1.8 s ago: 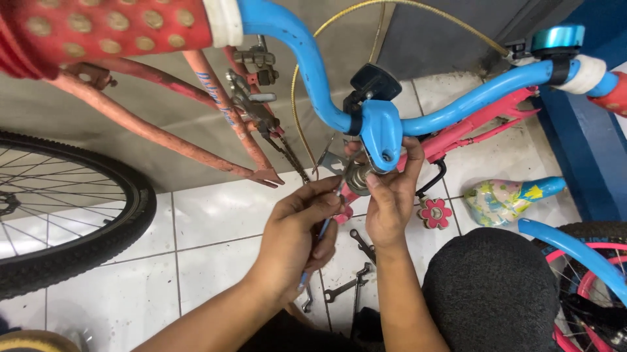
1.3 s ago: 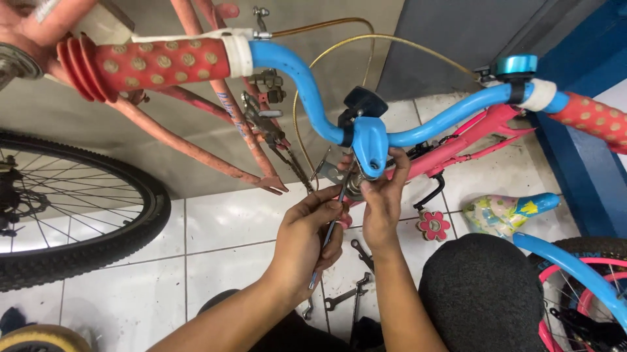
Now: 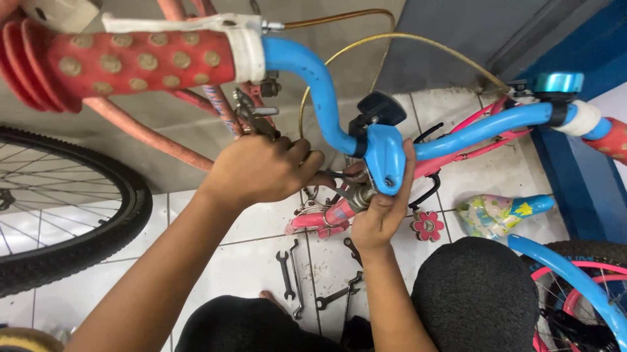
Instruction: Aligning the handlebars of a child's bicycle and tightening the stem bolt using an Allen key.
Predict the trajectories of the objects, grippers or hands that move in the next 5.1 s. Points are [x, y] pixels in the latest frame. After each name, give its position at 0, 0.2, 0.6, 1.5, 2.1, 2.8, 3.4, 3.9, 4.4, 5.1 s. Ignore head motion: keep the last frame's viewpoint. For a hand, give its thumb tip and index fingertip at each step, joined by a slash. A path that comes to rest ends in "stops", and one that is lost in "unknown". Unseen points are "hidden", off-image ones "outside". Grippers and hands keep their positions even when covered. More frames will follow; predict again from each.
silver Allen key: [333, 175] [330, 174] [331, 173] [337, 174] [331, 170] [338, 189] [336, 182] [330, 169] [322, 160] [337, 165]
left hand: [322, 170]/[298, 161] [326, 169]/[303, 162] [332, 170]/[303, 155] [326, 172]/[313, 166] [323, 169]/[308, 161] [309, 194]/[310, 187] [321, 177]/[317, 173] [320, 163]/[308, 155] [320, 159]/[315, 147] [305, 153]/[322, 155]
right hand: [392, 200]/[417, 144] [390, 202]/[418, 147] [394, 205]/[418, 150] [393, 199]/[418, 144] [397, 200]/[418, 145] [399, 194]/[418, 143] [401, 196]/[418, 144] [398, 198]/[414, 144] [385, 199]/[401, 144] [391, 197]/[410, 144]

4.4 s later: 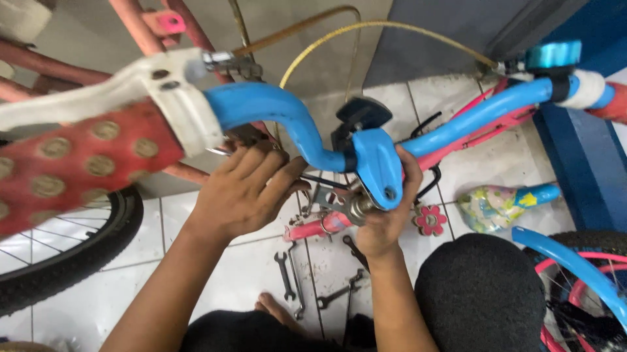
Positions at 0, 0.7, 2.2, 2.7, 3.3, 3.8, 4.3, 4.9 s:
pink child's bicycle with blue handlebars: [377, 166] [384, 169] [412, 171] [402, 171] [397, 171] [393, 169] [395, 169] [387, 169]
silver Allen key: [309, 177] [327, 178] hidden hidden hidden hidden hidden [319, 242]
left hand: [305, 177]/[300, 162] [290, 168]/[310, 168] [347, 136]/[338, 145] [353, 151]/[369, 126] [326, 139]/[338, 139] [325, 164]/[331, 172] [308, 159]/[309, 170] [311, 229]/[332, 209]
right hand: [380, 218]/[395, 151] [386, 216]/[405, 151] [408, 200]/[424, 135] [431, 214]/[413, 146] [396, 204]/[415, 139] [398, 207]/[409, 148] [399, 206]/[413, 143] [422, 213]/[402, 145]

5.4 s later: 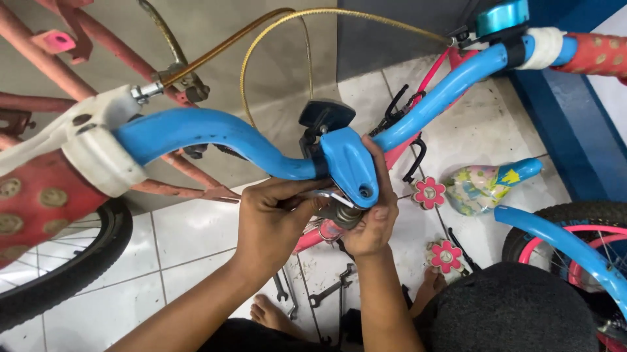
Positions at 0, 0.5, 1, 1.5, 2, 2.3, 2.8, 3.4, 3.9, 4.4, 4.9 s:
silver Allen key: [318, 195] [326, 203] [297, 214] [189, 270] [189, 280] [196, 291] [213, 310] [322, 228] [324, 214] [325, 211] [321, 213]
left hand: [325, 201]/[325, 181] [330, 197]/[335, 181] [275, 210]/[276, 209] [281, 227]/[284, 205] [281, 225]/[285, 204] [283, 227]/[286, 203] [297, 246]/[290, 209] [322, 247]/[321, 250] [317, 229]/[313, 234] [320, 225]/[316, 231] [319, 234]/[319, 230]
right hand: [382, 207]/[365, 144] [384, 207]/[371, 141] [377, 209]/[367, 144] [374, 207]/[368, 142] [374, 208]/[367, 143] [369, 204]/[364, 143] [373, 211]/[361, 145] [378, 208]/[367, 144] [375, 210]/[369, 142] [374, 208]/[370, 144] [372, 213]/[362, 150]

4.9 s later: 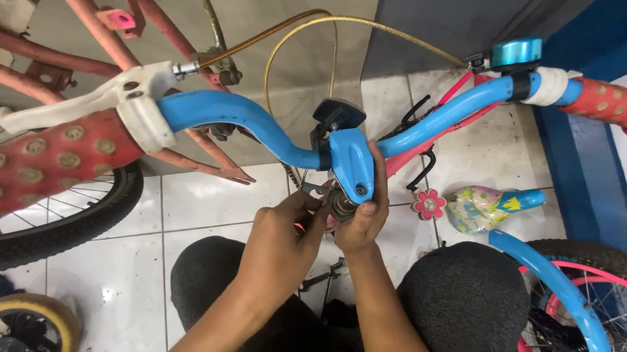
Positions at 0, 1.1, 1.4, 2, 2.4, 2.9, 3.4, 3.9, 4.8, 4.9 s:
silver Allen key: [325, 199] [289, 172] [249, 106] [292, 121] [280, 140] [263, 166] [263, 198] [298, 119] [265, 153] [265, 160]
left hand: [321, 218]/[321, 214] [269, 170]/[265, 153] [279, 162]/[277, 169] [293, 145]/[314, 135] [277, 150]/[279, 159] [261, 163]/[269, 157] [272, 220]/[258, 198] [324, 126]/[322, 128] [300, 100]/[313, 139] [302, 104]/[318, 142]
right hand: [373, 206]/[373, 147] [376, 204]/[374, 147] [379, 208]/[379, 147] [376, 211]/[380, 151] [382, 210]/[380, 149] [379, 205]/[379, 142] [373, 206]/[375, 153] [373, 173]/[340, 154] [381, 179]/[346, 169] [381, 176]/[344, 167]

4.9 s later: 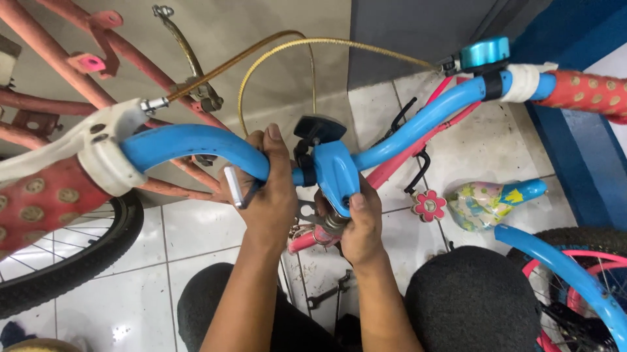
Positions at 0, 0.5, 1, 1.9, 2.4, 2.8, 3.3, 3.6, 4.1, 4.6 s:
pink child's bicycle with blue handlebars: [336, 176] [332, 171] [335, 169] [330, 166] [326, 165] [329, 162] [317, 137] [318, 132] [342, 144] [342, 153]
silver Allen key: [236, 188] [236, 139] [252, 135] [223, 140] [226, 136] [222, 125] [246, 121] [259, 118] [277, 114] [278, 111]
left hand: [267, 129]/[289, 164] [275, 119]/[287, 162] [288, 129]/[286, 159] [281, 125]/[282, 137] [278, 125]/[275, 146] [271, 123]/[271, 143] [265, 107]/[259, 130] [267, 118]/[259, 131] [298, 112]/[285, 134] [294, 113]/[290, 146]
right hand: [357, 191]/[324, 184] [381, 188]/[316, 187] [353, 179]/[340, 161] [351, 188]/[343, 176] [348, 193]/[339, 182] [334, 235]/[342, 194] [320, 270]/[339, 234] [333, 266]/[340, 234] [341, 276]/[365, 236] [336, 197]/[333, 191]

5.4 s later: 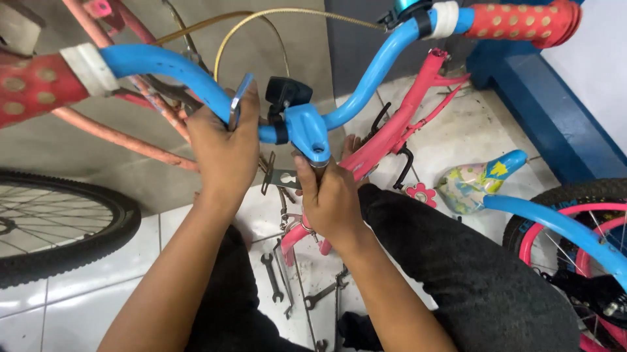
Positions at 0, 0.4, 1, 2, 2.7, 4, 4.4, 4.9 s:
pink child's bicycle with blue handlebars: [307, 131] [303, 137] [306, 139] [290, 135] [280, 135] [271, 156] [263, 161] [263, 155]
silver Allen key: [238, 102] [223, 110] [233, 112] [226, 118] [229, 143] [327, 163] stops
left hand: [246, 89]/[251, 128] [245, 95]/[252, 129] [251, 105]/[245, 138] [229, 123]/[230, 143] [243, 144]/[231, 173] [262, 174]/[252, 152] [287, 191]/[248, 140] [278, 181]/[252, 142]
right hand: [299, 159]/[302, 178] [287, 169]/[302, 185] [299, 206]/[317, 177] [297, 206]/[313, 172] [300, 209]/[308, 176] [312, 174]/[314, 170] [309, 173]/[300, 162] [311, 167]/[286, 155]

